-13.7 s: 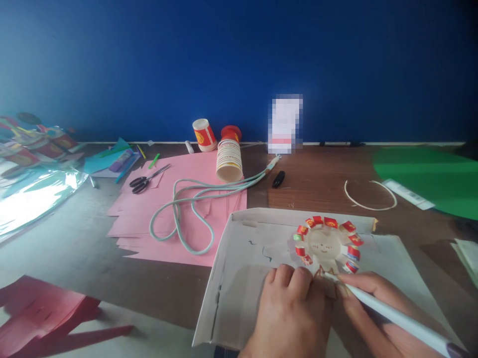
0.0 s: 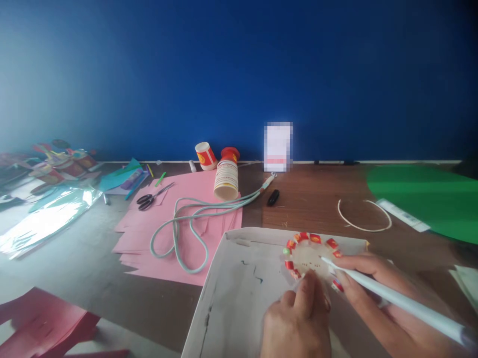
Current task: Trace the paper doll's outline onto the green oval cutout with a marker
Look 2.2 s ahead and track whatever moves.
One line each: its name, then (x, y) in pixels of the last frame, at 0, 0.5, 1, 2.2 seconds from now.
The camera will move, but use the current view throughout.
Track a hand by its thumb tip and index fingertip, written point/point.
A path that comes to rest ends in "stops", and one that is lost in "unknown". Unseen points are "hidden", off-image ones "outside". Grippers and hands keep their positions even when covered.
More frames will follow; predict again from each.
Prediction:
white marker pen: (396, 298) (373, 285) (356, 279) (347, 279)
right hand: (341, 275)/(332, 267) (336, 271)/(326, 264) (326, 270)/(318, 264) (323, 270)/(314, 264)

